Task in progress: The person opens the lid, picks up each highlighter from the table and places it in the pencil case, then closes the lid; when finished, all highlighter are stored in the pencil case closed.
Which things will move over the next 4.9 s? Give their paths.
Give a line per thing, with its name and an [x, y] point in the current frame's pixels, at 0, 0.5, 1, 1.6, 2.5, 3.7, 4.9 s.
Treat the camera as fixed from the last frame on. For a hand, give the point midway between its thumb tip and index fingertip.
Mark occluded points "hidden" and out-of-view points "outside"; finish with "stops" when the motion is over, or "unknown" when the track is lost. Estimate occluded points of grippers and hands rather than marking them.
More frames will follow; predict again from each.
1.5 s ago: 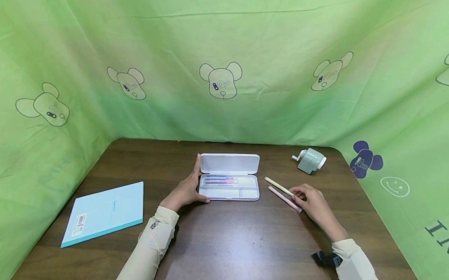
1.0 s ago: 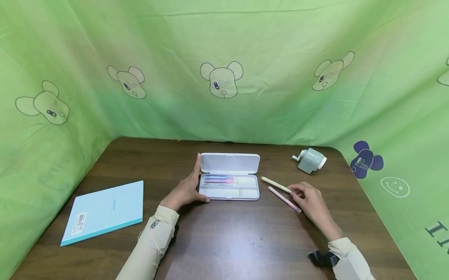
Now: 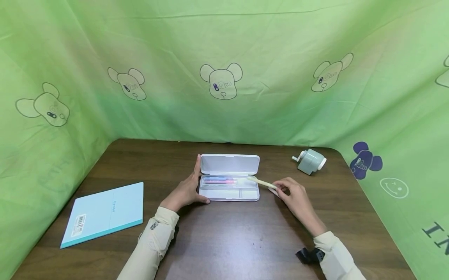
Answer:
pale yellow highlighter: [264, 183] [253, 182] [246, 182] [238, 181] [228, 181] [219, 183] [219, 183]
pale pink highlighter: [274, 192] [274, 192] [274, 192] [274, 192] [274, 192] [274, 192] [282, 197]
right hand: [279, 187] [269, 186] [263, 185] [254, 182] [244, 182] [233, 182] [295, 207]

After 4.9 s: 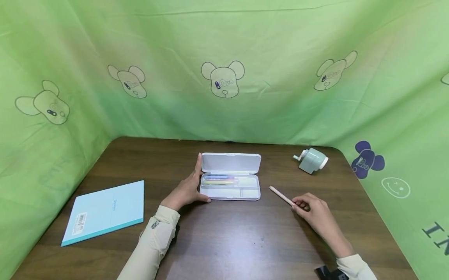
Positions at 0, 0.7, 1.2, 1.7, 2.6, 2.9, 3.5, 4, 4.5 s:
pale pink highlighter: [286, 198] [280, 189] [273, 187] [265, 184] [255, 181] [249, 180] [242, 179] [233, 179] [225, 179]
right hand: [296, 207] [295, 195] [286, 192] [280, 189] [267, 185] [265, 185] [254, 182] [245, 181] [238, 181]

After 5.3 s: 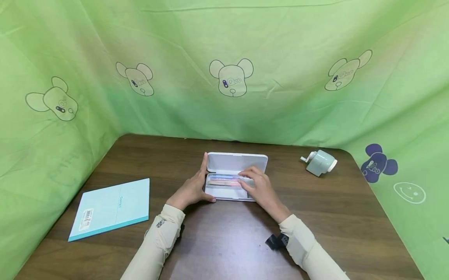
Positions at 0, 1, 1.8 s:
right hand: [243, 179] [274, 166] [263, 186]

